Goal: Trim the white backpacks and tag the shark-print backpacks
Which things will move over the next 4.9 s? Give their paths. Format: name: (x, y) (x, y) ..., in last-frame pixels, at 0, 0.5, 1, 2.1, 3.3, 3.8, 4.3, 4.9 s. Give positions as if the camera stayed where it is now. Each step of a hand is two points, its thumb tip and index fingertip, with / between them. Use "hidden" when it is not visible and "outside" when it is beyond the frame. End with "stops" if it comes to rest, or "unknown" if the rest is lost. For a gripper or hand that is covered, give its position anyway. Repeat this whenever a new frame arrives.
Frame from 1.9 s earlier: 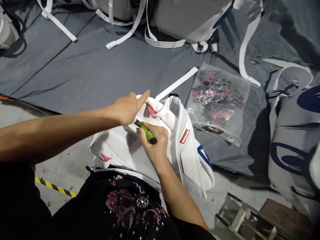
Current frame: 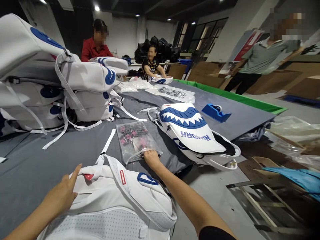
white shark-print backpack: (113, 203) (110, 208) outside (90, 220) (101, 239) hidden (39, 171) (39, 171)
green trimming tool: hidden hidden (118, 237) (88, 199) (146, 180) (76, 146) (203, 164) hidden
left hand: (72, 189)/(79, 166) (72, 189)/(79, 166) (100, 203)/(100, 194) (68, 213)/(58, 196) (59, 223)/(60, 216) unknown
right hand: (145, 155)/(145, 154) (150, 158)/(148, 158) (110, 212)/(102, 206) (90, 197)/(88, 201) (141, 186)/(141, 180) (88, 152)/(72, 132) (206, 161)/(204, 163) (205, 158)/(209, 160)

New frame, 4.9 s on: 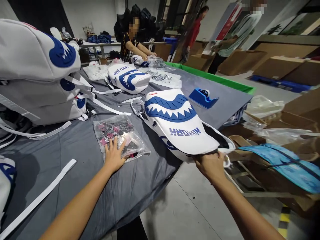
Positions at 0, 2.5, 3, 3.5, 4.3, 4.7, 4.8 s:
white shark-print backpack: (180, 127) outside (51, 223) (67, 213) outside outside outside
green trimming tool: hidden outside outside (90, 232) (98, 235) (101, 235) (105, 239)
left hand: (128, 155)/(124, 141) outside (83, 225)/(85, 217) (85, 218)/(87, 212) (54, 198)/(58, 191) (67, 225)/(61, 208) (76, 233)/(69, 216)
right hand: (195, 156)/(199, 157) outside outside outside/(80, 222) (96, 233)/(94, 222) (98, 232)/(95, 220) (100, 236)/(95, 227)

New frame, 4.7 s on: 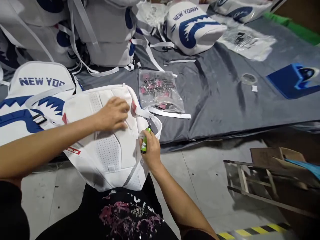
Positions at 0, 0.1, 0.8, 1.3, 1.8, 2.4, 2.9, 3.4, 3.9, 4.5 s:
white shark-print backpack: (107, 137) (109, 136) (101, 128) (102, 126) (101, 124) (101, 123) (100, 119) (103, 122) (104, 156) (128, 177)
green trimming tool: (146, 140) (150, 141) (144, 135) (144, 134) (143, 128) (141, 131) (143, 132) (142, 133) (135, 176) (145, 167)
left hand: (129, 125)/(123, 118) (131, 132)/(126, 124) (126, 131)/(125, 133) (126, 130)/(127, 134) (125, 129)/(128, 133) (126, 129)/(128, 132) (128, 129)/(128, 132) (127, 131)/(128, 129) (122, 140)/(117, 135) (121, 151)/(125, 144)
right hand: (143, 139)/(144, 131) (145, 140)/(146, 132) (134, 132)/(136, 132) (134, 131)/(137, 131) (132, 126)/(135, 131) (132, 127)/(136, 131) (133, 130)/(136, 131) (132, 134)/(135, 135) (134, 165)/(131, 158) (137, 156)/(138, 148)

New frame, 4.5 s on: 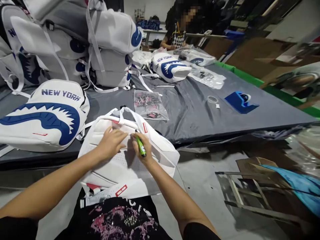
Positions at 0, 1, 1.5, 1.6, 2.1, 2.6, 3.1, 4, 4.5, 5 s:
white shark-print backpack: (127, 157) (127, 145) (125, 145) (125, 145) (125, 144) (124, 143) (123, 143) (124, 142) (124, 143) (127, 141)
green trimming tool: (141, 146) (129, 141) (130, 135) (131, 134) (130, 135) (127, 136) (127, 135) (127, 135) (126, 135) (125, 138)
left hand: (122, 139)/(125, 134) (124, 133)/(127, 114) (122, 130)/(126, 115) (122, 134)/(127, 115) (123, 132)/(127, 115) (123, 131)/(126, 116) (120, 129)/(125, 116) (126, 130)/(127, 115) (126, 131)/(128, 116) (117, 136)/(124, 115)
right hand: (135, 140)/(135, 131) (124, 141)/(122, 132) (125, 136)/(124, 133) (125, 136)/(124, 134) (124, 137)/(123, 136) (123, 135)/(122, 135) (122, 135)/(121, 134) (122, 135)/(121, 134) (121, 134)/(120, 133) (119, 137)/(118, 137)

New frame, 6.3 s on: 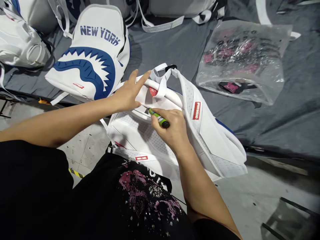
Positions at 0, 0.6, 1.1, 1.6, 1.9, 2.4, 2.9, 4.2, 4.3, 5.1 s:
white shark-print backpack: (167, 130) (165, 125) (159, 122) (157, 121) (158, 122) (161, 123) (160, 128) (157, 137) (157, 137) (150, 133)
green trimming tool: (159, 118) (147, 112) (144, 111) (145, 110) (148, 111) (149, 110) (237, 93) (177, 145) (178, 141) (152, 110)
black and pink tag: hidden hidden hidden hidden hidden hidden hidden (156, 114) (157, 126) (144, 109)
left hand: (141, 103)/(152, 70) (136, 103)/(151, 73) (135, 102)/(151, 74) (136, 101)/(151, 75) (135, 100)/(151, 75) (135, 99)/(150, 75) (136, 96)/(148, 75) (156, 117)/(158, 119) (148, 124)/(154, 126) (132, 112)/(125, 95)
right hand: (153, 115)/(149, 112) (141, 111)/(138, 107) (140, 109)/(137, 106) (141, 111)/(137, 106) (141, 110)/(137, 105) (139, 109)/(136, 105) (240, 93)/(234, 90) (168, 126)/(159, 114) (168, 129)/(158, 123) (155, 109)/(151, 112)

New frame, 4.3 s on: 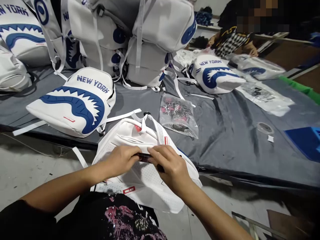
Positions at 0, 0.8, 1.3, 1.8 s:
white shark-print backpack: (145, 165) (137, 163) (140, 163) (139, 170)
green trimming tool: (160, 167) (136, 143) hidden hidden
black and pink tag: (144, 157) (129, 142) hidden hidden
left hand: (137, 156)/(140, 157) (120, 145)/(115, 131) (114, 144)/(113, 134) (117, 144)/(115, 137)
right hand: (152, 159)/(145, 154) (138, 143)/(134, 145) (120, 138)/(119, 138) (172, 150)/(169, 144)

